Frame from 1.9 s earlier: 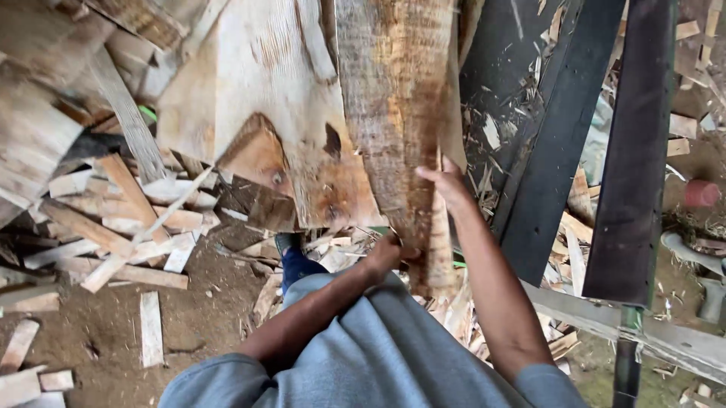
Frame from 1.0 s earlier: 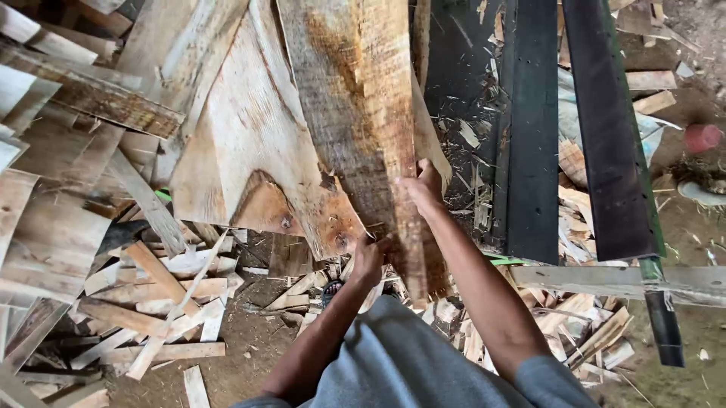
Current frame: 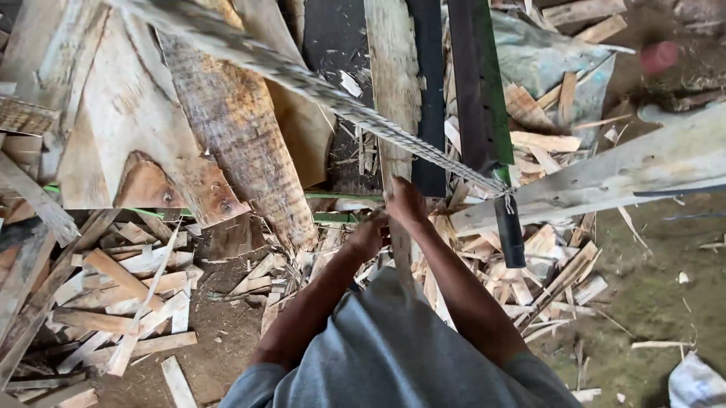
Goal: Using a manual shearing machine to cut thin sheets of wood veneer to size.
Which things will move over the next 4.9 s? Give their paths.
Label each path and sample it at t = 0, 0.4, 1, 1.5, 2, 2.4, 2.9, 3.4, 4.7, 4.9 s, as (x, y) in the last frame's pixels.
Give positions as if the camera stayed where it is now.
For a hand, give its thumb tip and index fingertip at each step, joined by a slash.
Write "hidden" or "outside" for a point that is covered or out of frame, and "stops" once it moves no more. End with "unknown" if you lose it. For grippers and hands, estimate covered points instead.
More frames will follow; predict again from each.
narrow wood veneer strip: (395, 108) (401, 106) (401, 116) (415, 96) (414, 71) (417, 51) (398, 73) (387, 118) (342, 107) (358, 117)
left hand: (382, 210)/(397, 215) (377, 188)/(392, 183) (388, 152)/(387, 149) (397, 111)/(396, 90) (409, 93)/(410, 68) (396, 66)/(398, 40) (339, 183)/(343, 166) (316, 261)/(315, 239) (321, 145)/(321, 142) (336, 101)/(333, 100)
right hand: (388, 201)/(392, 180) (421, 214)/(429, 202) (410, 215)/(418, 190) (416, 218)/(420, 202) (408, 208)/(396, 197) (400, 200)/(417, 184) (397, 62)/(426, 57) (405, 80)/(415, 80) (335, 138)/(334, 108) (365, 152)/(389, 126)

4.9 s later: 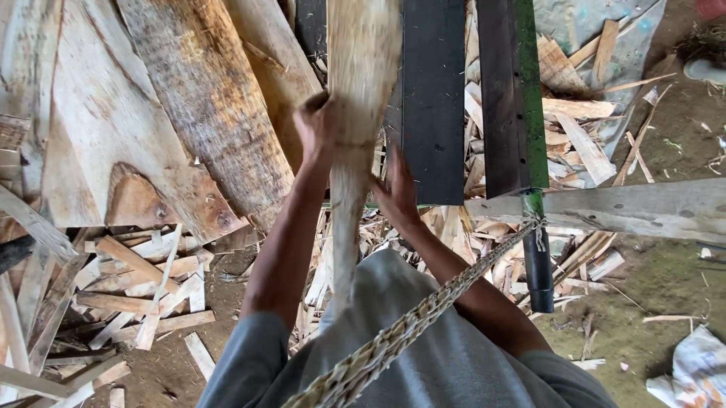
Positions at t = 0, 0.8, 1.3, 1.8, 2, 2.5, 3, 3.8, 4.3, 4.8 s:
narrow wood veneer strip: (358, 113) (415, 111) (418, 111) (429, 114) (425, 114) (427, 115) (429, 120) (428, 126) (420, 134) (422, 141)
green shear blade lever with black handle: (514, 108) (514, 108) (516, 129) (514, 125) (513, 125) (508, 129) (503, 126) (490, 126) (463, 139) (464, 140)
left hand: (330, 95)/(326, 92) (396, 158)/(394, 132) (403, 162)/(394, 131) (409, 168)/(405, 136) (406, 164)/(401, 137) (414, 145)/(407, 118) (412, 145)/(408, 119) (408, 143)/(408, 115) (401, 133)/(402, 116) (403, 134)/(405, 113)
right hand: (367, 169)/(397, 136) (469, 227)/(457, 219) (493, 272)/(506, 241) (493, 270)/(504, 242) (492, 270)/(500, 246) (494, 270)/(502, 244) (496, 268)/(503, 249) (487, 263)/(495, 237) (459, 251)/(469, 227) (475, 250)/(491, 222)

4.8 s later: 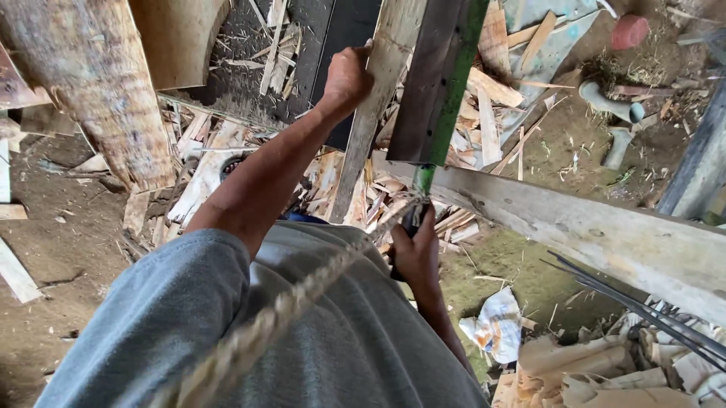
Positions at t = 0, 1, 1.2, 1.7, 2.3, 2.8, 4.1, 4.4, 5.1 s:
narrow wood veneer strip: (378, 85) (376, 41) (393, 36) (312, 53) outside (228, 9) (279, 51) (281, 33) (177, 45)
green shear blade lever with black handle: (437, 91) (508, 84) (508, 84) (508, 84) (463, 147) (486, 152) (485, 101) (494, 93) (492, 105)
left hand: (360, 67)/(370, 42) (362, 74)/(367, 63) (380, 84)/(387, 69) (302, 30)/(297, 25) (348, 48)/(339, 46) (343, 51)/(336, 57) (259, 80)/(291, 92) (232, 116)/(249, 115) (79, 33)/(94, 34)
right hand: (393, 221)/(419, 198) (404, 222)/(385, 217) (344, 213)/(355, 193) (398, 192)/(406, 192) (412, 226)/(435, 211) (435, 234)/(449, 215) (416, 225)/(430, 222) (414, 225)/(427, 221) (410, 223)/(428, 214)

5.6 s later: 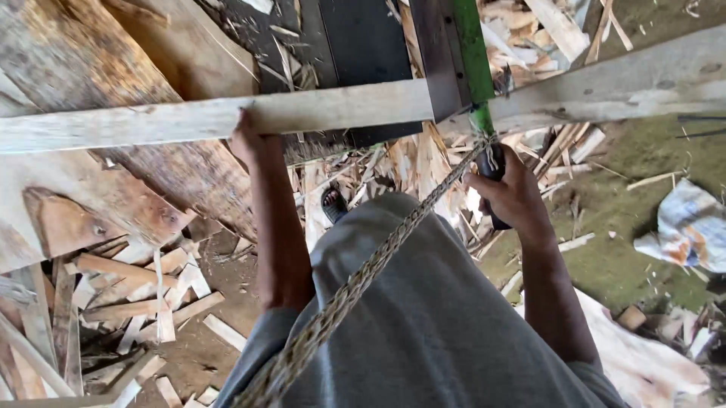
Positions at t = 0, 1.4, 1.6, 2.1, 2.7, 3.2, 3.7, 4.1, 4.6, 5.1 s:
narrow wood veneer strip: (221, 118) (211, 104) (202, 104) (243, 121) (171, 134) (180, 180) (159, 312) (206, 252) hidden hidden
wide orange-stained veneer sheet: (125, 96) (125, 96) (125, 96) (125, 96) (125, 96) (125, 96) (125, 96) (125, 96) (125, 96) (101, 207)
green shear blade lever with black handle: (456, 68) (429, 72) (445, 66) (416, 59) (309, 136) stops
left hand: (236, 111)/(234, 108) (230, 88)/(220, 98) (217, 93)/(217, 89) (309, 193)/(310, 182) (303, 192)/(293, 178) (233, 203)/(225, 190) (245, 263)/(242, 261) (276, 245)/(271, 241) (192, 252)/(188, 250) (259, 237)/(257, 225)
right hand: (467, 178)/(480, 164) (434, 179)/(445, 172) (457, 180)/(467, 172) (453, 207)/(475, 184) (362, 196)/(355, 184) (355, 191)/(352, 180) (337, 207)/(329, 194) (370, 232)/(365, 223) (292, 275)/(277, 265) (259, 168)/(259, 170)

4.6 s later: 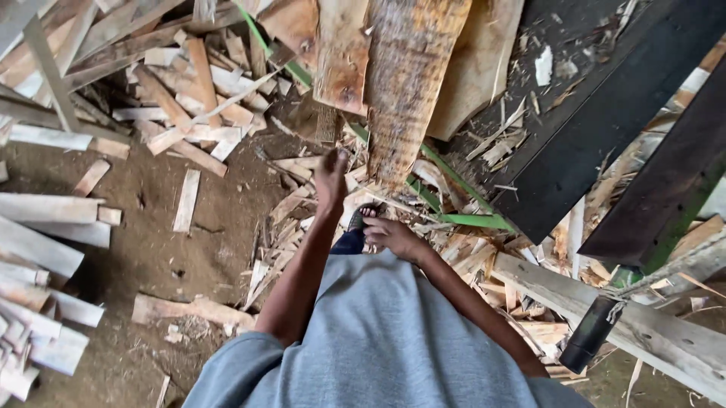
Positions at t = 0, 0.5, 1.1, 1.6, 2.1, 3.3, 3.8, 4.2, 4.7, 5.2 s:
wide orange-stained veneer sheet: (408, 79) (433, 89) (428, 69) (453, 83) (546, 118) (593, 175) (604, 173) (604, 180) (585, 176) (587, 183)
green shear blade lever with black handle: (664, 187) (664, 187) (664, 187) (664, 187) (664, 187) (664, 187) (664, 187) outside outside (669, 220)
left hand: (343, 153)/(334, 148) (403, 197)/(405, 188) (385, 129)/(384, 130) (411, 118)/(425, 117) (489, 132)/(494, 130) (490, 211)/(488, 209) (515, 217)/(517, 205) (504, 212)/(511, 209) (522, 198)/(524, 187) (527, 196)/(530, 186)
right hand: (366, 239)/(359, 221) (459, 165)/(443, 163) (423, 176)/(428, 150) (468, 195)/(475, 169) (533, 248)/(553, 226) (499, 263)/(540, 261) (578, 323)/(561, 310) (594, 344)/(606, 332) (598, 343)/(615, 328) (542, 313)/(560, 311)

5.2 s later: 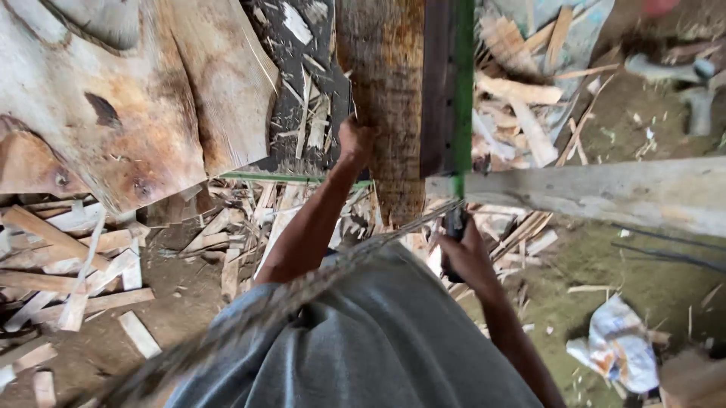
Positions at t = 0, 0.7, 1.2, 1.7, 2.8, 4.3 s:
wide orange-stained veneer sheet: (386, 96) (360, 90) (344, 98) (356, 75) (362, 99) (374, 102)
green shear blade lever with black handle: (448, 96) (447, 104) (451, 104) (463, 88) (463, 88) (444, 92)
left hand: (373, 127)/(370, 115) (354, 129)/(348, 115) (340, 145)/(337, 136) (362, 187)/(361, 191) (314, 179)/(329, 166) (360, 158)/(354, 154)
right hand: (434, 236)/(451, 218) (440, 234)/(452, 227) (453, 224)/(445, 220) (346, 135)/(370, 102) (467, 219)/(448, 218) (443, 238)/(458, 213)

